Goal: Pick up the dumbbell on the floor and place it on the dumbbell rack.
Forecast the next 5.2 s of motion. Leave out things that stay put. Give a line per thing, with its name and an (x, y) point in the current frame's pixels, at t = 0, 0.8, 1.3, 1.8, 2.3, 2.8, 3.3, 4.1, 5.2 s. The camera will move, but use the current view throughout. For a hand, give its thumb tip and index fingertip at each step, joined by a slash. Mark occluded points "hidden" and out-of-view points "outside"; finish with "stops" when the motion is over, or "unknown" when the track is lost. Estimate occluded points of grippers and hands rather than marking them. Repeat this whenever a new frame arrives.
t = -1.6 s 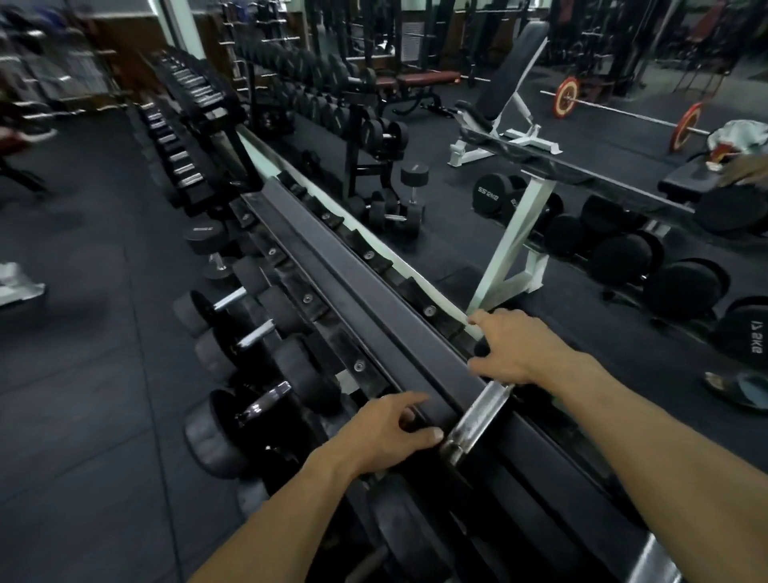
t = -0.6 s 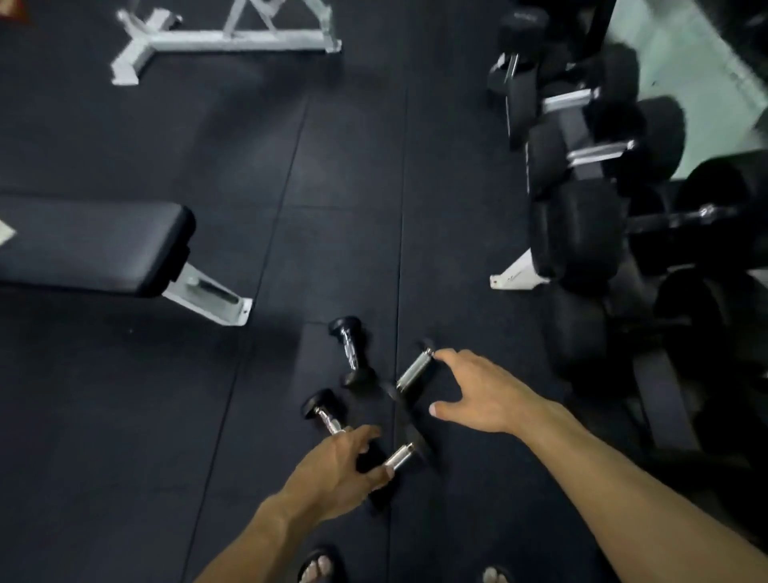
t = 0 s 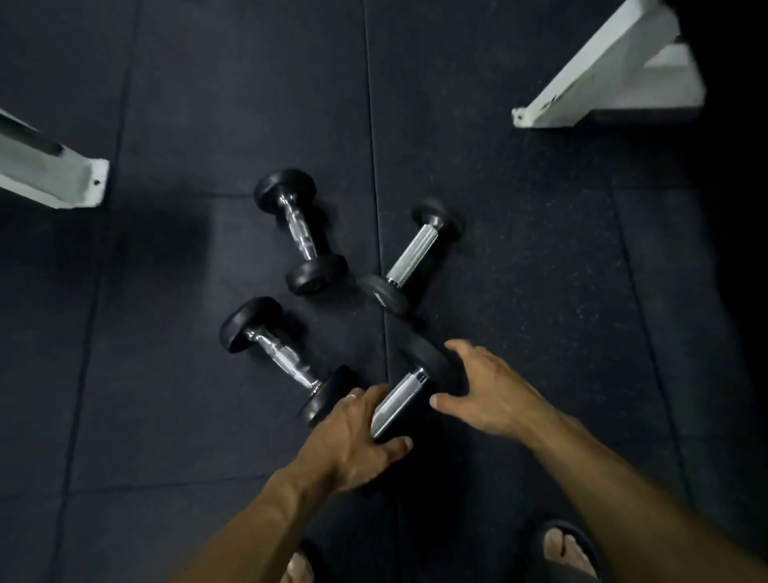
medium black dumbbell with straight chrome handle: (397, 403) (404, 401) (418, 381) hidden hidden hidden hidden hidden hidden
left hand: (411, 437)/(393, 380) (399, 430)/(401, 392) (414, 435)/(415, 374) unknown
right hand: (429, 398)/(445, 335) (420, 382)/(419, 344) (449, 346)/(433, 284) unknown

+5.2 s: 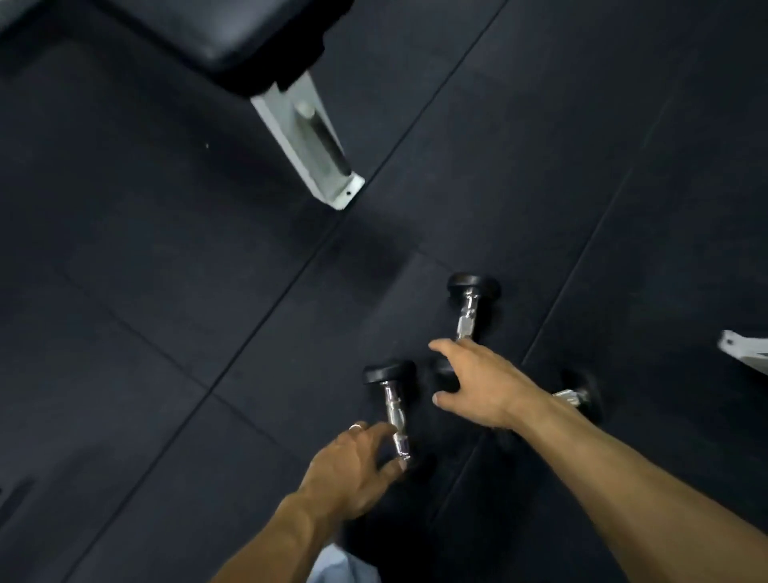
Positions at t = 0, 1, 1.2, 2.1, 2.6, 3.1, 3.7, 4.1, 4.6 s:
black dumbbell with contoured chrome handle: (396, 417) (392, 408) (410, 377) hidden hidden hidden hidden hidden hidden
left hand: (406, 455)/(399, 424) (409, 454)/(396, 392) (425, 436)/(414, 359) unknown
right hand: (431, 396)/(429, 339) (390, 377)/(392, 352) (412, 337)/(414, 309) unknown

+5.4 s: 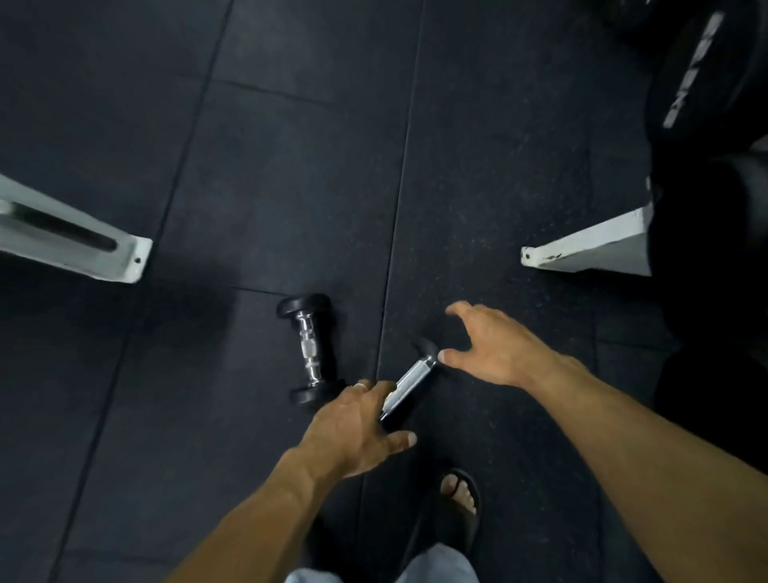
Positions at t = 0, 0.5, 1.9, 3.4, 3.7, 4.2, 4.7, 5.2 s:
small black dumbbell with straight chrome handle: (408, 383) (410, 380) outside outside outside hidden hidden hidden
left hand: (416, 435)/(396, 379) (407, 416)/(400, 371) (683, 360)/outside outside outside unknown
right hand: (438, 355)/(445, 307) (426, 378)/(424, 336) unknown

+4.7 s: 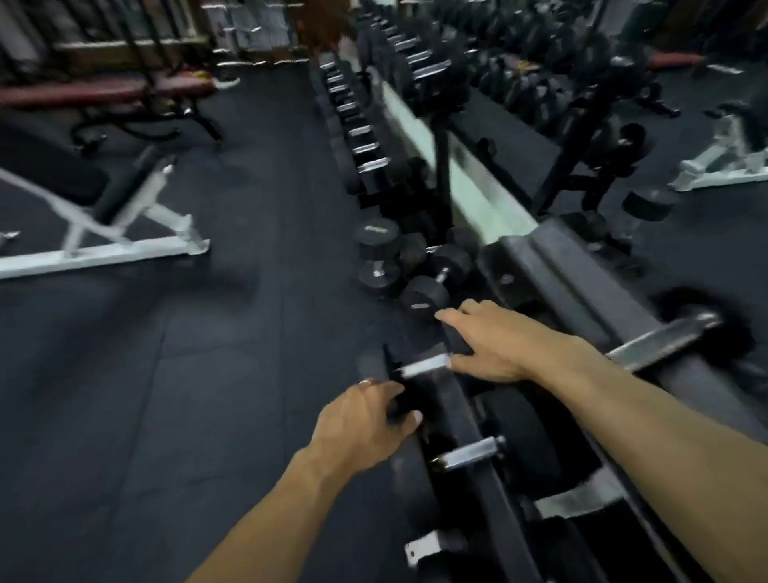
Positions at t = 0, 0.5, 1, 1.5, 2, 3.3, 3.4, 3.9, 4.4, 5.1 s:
small black dumbbell with contoured chrome handle: hidden outside outside outside outside (384, 279) (404, 265) (535, 240) (568, 236) (562, 235)
left hand: (420, 409)/(410, 394) outside outside outside outside (371, 332)/(378, 305) (388, 312)/(400, 287) (518, 277)/(532, 252) (555, 241)/(538, 227) (537, 282)/(514, 231)
right hand: (443, 359)/(435, 307) outside/(168, 580) outside outside outside (419, 264)/(392, 235) (439, 251)/(417, 220) (576, 223)/(555, 204) (608, 234)/(602, 211) (604, 232)/(609, 213)

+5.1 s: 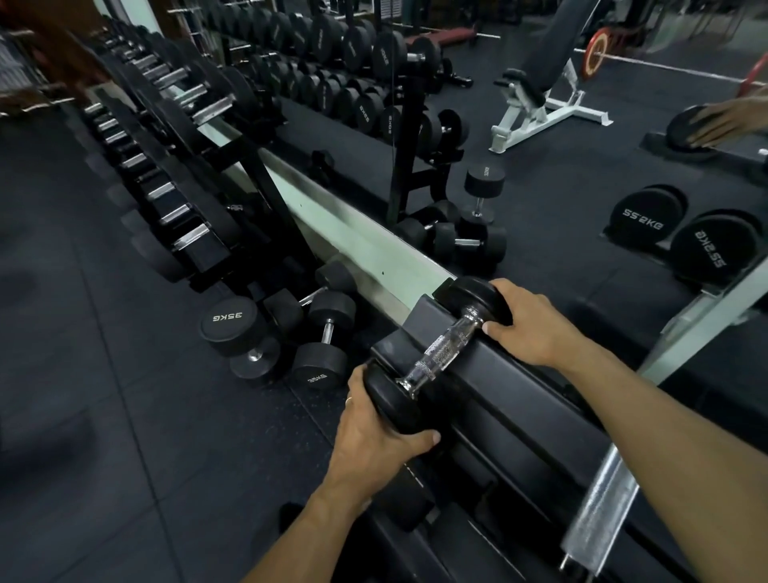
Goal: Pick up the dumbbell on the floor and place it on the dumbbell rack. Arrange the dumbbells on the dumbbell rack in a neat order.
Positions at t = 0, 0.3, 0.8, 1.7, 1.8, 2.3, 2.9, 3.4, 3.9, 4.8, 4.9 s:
left hand: (439, 440)/(382, 363) (443, 443)/(376, 364) outside/(434, 496) outside/(540, 505) outside/(542, 508) outside/(538, 516) outside outside outside unknown
right hand: (484, 326)/(479, 294) (488, 336)/(491, 295) (569, 479)/(571, 406) (701, 465)/(686, 431) (702, 467)/(689, 430) (711, 485)/(699, 439) outside outside outside unknown

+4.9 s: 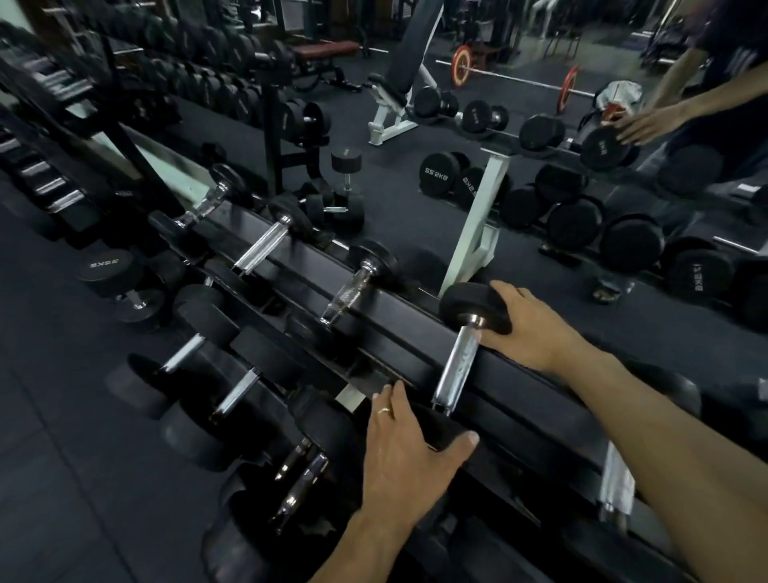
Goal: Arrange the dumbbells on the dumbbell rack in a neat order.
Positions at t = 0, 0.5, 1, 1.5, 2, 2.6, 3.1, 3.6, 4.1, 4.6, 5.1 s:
black dumbbell with thick heads and straight chrome handle: (618, 475) (618, 475) (618, 475) (618, 475) (618, 475) (628, 461) (640, 468) stops
left hand: (477, 430)/(396, 372) (483, 439)/(397, 374) (472, 442)/(399, 367) (472, 462)/(397, 396) outside/(524, 494) outside/(558, 496) outside/(558, 480) outside/(611, 532) outside outside outside
right hand: (473, 334)/(488, 286) (485, 319)/(486, 297) (497, 323)/(501, 297) (501, 373)/(518, 319) (637, 471)/(650, 399) (676, 415)/(671, 374) (696, 429)/(697, 399) (751, 497)/(738, 428) outside outside outside

